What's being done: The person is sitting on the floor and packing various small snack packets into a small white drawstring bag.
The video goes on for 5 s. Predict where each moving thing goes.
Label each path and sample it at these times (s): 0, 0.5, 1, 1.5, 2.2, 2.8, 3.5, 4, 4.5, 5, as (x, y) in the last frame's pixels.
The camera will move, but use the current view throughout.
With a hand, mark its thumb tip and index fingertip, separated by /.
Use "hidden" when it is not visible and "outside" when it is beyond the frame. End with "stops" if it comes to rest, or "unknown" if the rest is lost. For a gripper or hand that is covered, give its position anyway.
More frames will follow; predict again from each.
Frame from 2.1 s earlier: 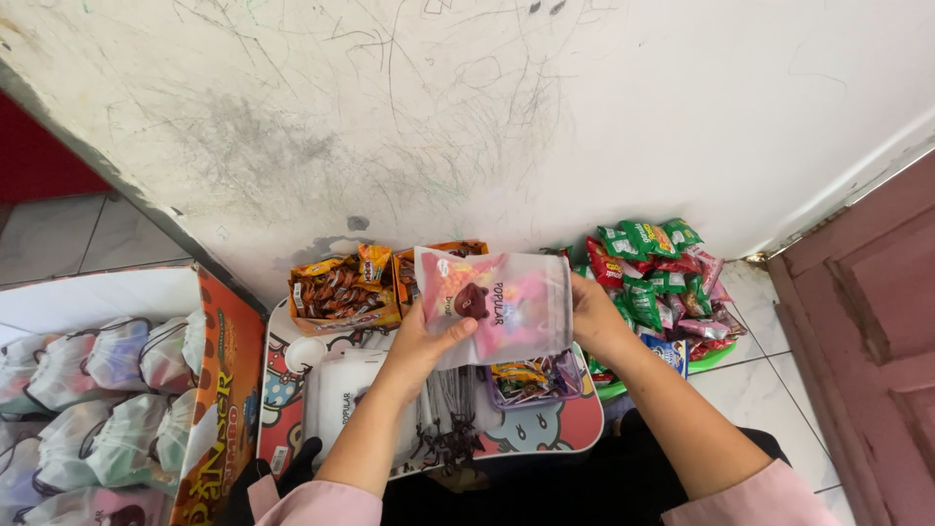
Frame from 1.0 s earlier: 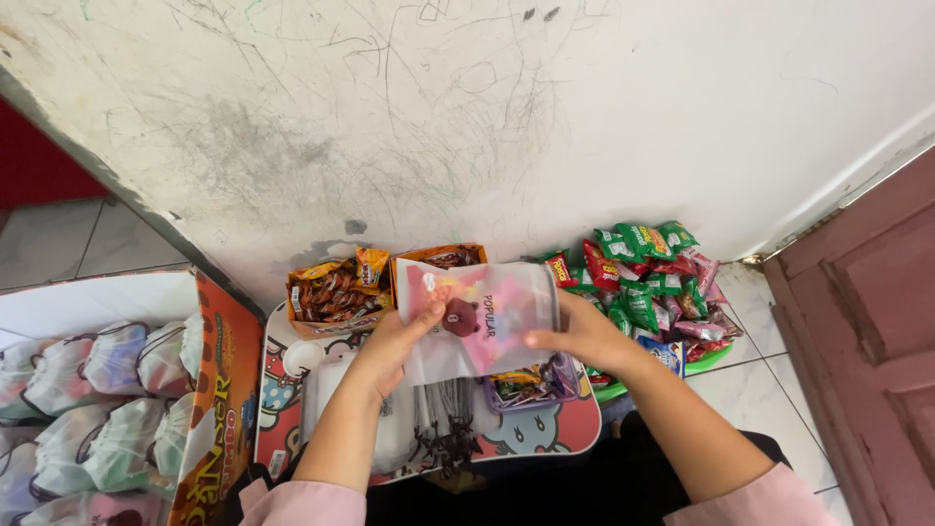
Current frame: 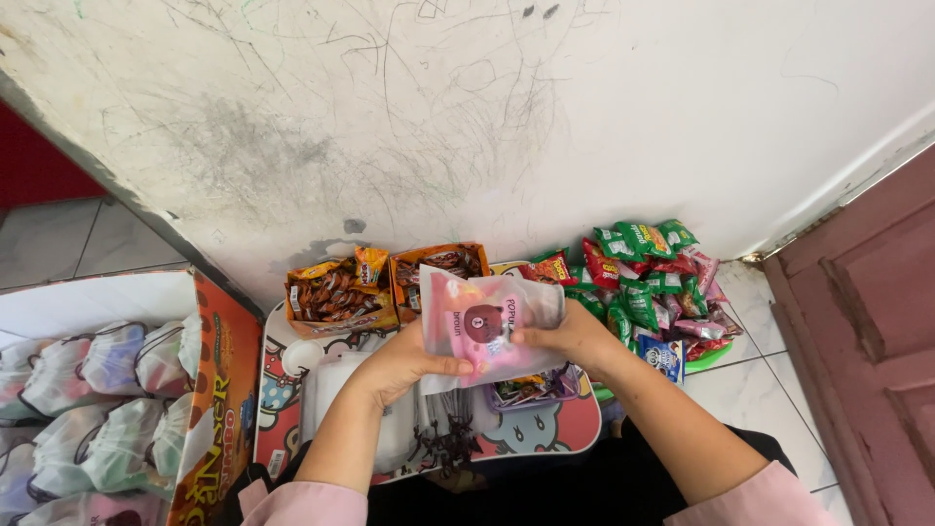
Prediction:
translucent white drawstring bag with bear print: (488, 324) (496, 317) (492, 321) (480, 317) (454, 290) (453, 293) (468, 307) (486, 327) (491, 330) (497, 335)
small yellow snack packet: (520, 383) (520, 383) (520, 383) (520, 383) (507, 371) (557, 266) (526, 309) (501, 329) hidden hidden
left hand: (480, 376)/(473, 307) (477, 373)/(457, 294) (480, 335)/(463, 303) (477, 338)/(456, 300) (427, 305)/(419, 289) (426, 307)/(421, 287) (447, 314)/(439, 292) (459, 326)/(457, 306) (463, 330)/(462, 310) (474, 340)/(471, 313)
right hand: (493, 336)/(507, 325) (500, 336)/(508, 314) (487, 346)/(506, 309) (502, 336)/(503, 316) (521, 386)/(516, 361) (551, 292)/(566, 258) (528, 331)/(522, 301) (516, 339)/(507, 306) (523, 325)/(511, 306) (526, 313)/(508, 311)

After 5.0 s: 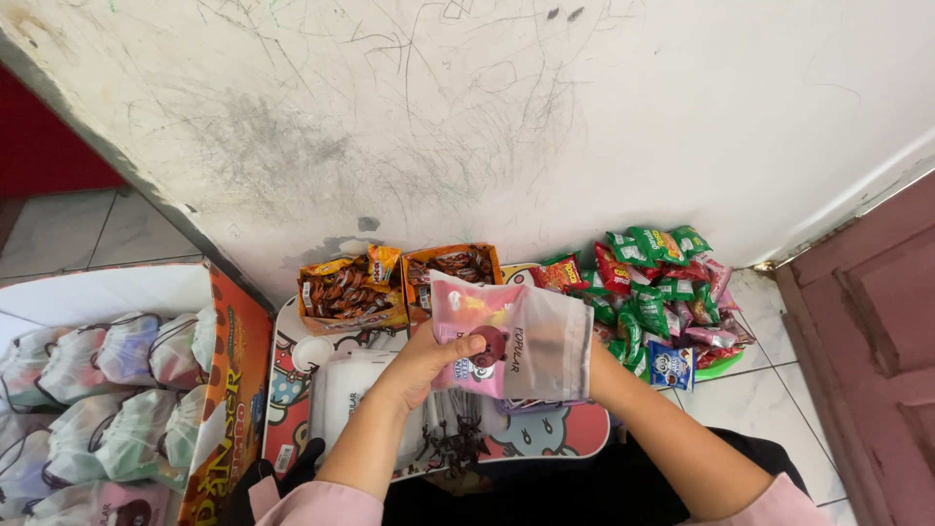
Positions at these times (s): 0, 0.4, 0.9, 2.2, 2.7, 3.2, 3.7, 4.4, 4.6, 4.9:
translucent white drawstring bag with bear print: (508, 338) (506, 329) (487, 298) (495, 301) (497, 306) (493, 321) (509, 319) (517, 327) stops
left hand: (485, 342)/(482, 315) (482, 336)/(477, 308) (473, 315)/(458, 291) (488, 352)/(465, 318) (480, 347)/(461, 305) (475, 345)/(457, 299) (489, 365)/(468, 318) (503, 377)/(489, 328) (507, 376)/(490, 324) (495, 352)/(478, 316)
right hand: (538, 317)/(519, 315) (564, 292)/(536, 304) (585, 278)/(573, 283) (534, 326)/(516, 298) (507, 388)/(506, 371) (515, 350)/(511, 345) (594, 270)/(594, 251) (544, 334)/(539, 315) (541, 319)/(543, 292) (534, 321)/(534, 304)

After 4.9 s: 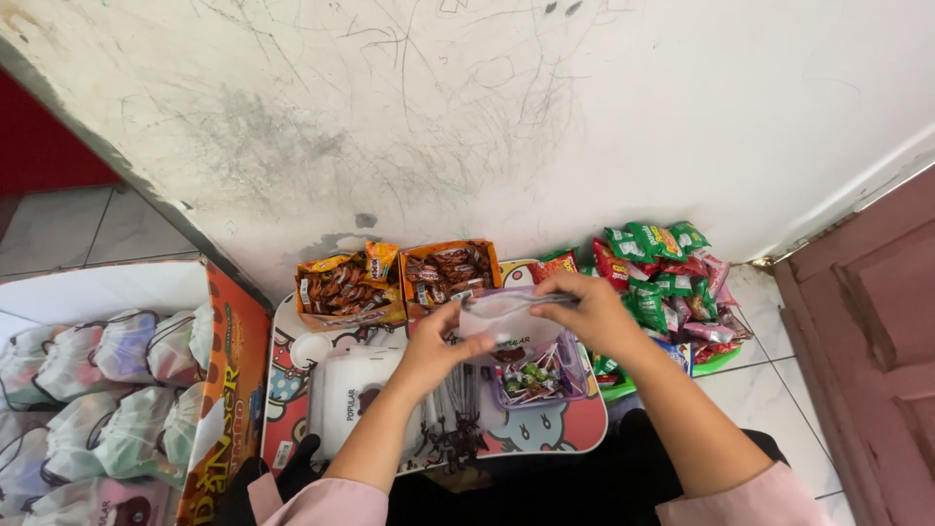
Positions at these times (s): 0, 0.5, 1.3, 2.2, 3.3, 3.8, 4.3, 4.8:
translucent white drawstring bag with bear print: (511, 323) (498, 326) (499, 325) (496, 325) (497, 333) (516, 347) (503, 351) (501, 332)
left hand: (493, 346)/(476, 310) (450, 300)/(450, 298) (405, 295)/(411, 303) (381, 298)/(385, 302) (483, 335)/(477, 329) (523, 384)/(502, 328) (497, 339)/(487, 338) (427, 301)/(459, 319)
right hand: (532, 315)/(532, 297) (523, 319)/(519, 304) (584, 303)/(581, 292) (606, 294)/(604, 286) (509, 343)/(504, 311) (526, 302)/(521, 298) (547, 335)/(522, 291) (517, 358)/(517, 309)

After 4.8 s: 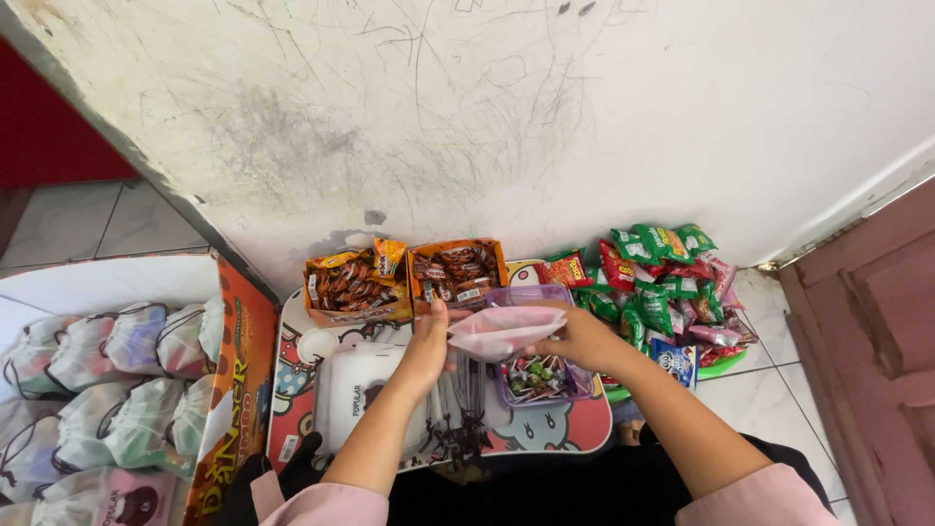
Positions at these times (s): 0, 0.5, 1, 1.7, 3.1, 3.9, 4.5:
translucent white drawstring bag with bear print: (507, 330) (508, 320) (507, 322) (502, 338) (500, 358) (498, 334) (507, 297)
left hand: (434, 298)/(465, 317) (479, 325)/(474, 309) (468, 317)/(468, 319) (461, 316)/(461, 316) (503, 347)/(491, 344) (459, 305)/(452, 332) (421, 292)/(476, 324)
right hand: (523, 356)/(523, 308) (539, 328)/(553, 315) (543, 323)/(548, 321) (541, 324)/(542, 317) (510, 348)/(523, 342) (547, 310)/(553, 309) (563, 304)/(564, 306)

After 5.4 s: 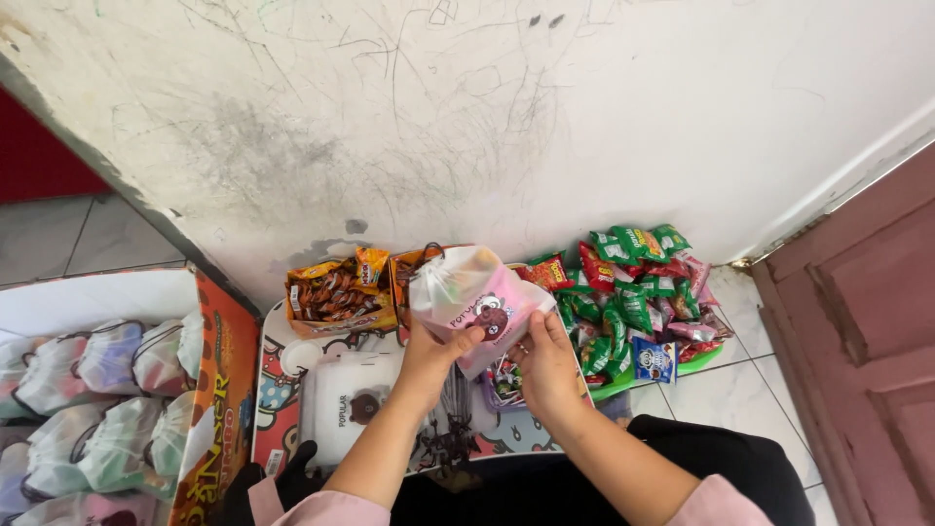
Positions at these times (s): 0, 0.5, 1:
translucent white drawstring bag with bear print: (478, 307) (478, 320) (405, 289)
left hand: (490, 334)/(444, 284) (473, 317)/(453, 306) (414, 294)/(362, 281)
right hand: (536, 312)/(522, 312) (537, 303)/(520, 318) (541, 300)/(541, 290)

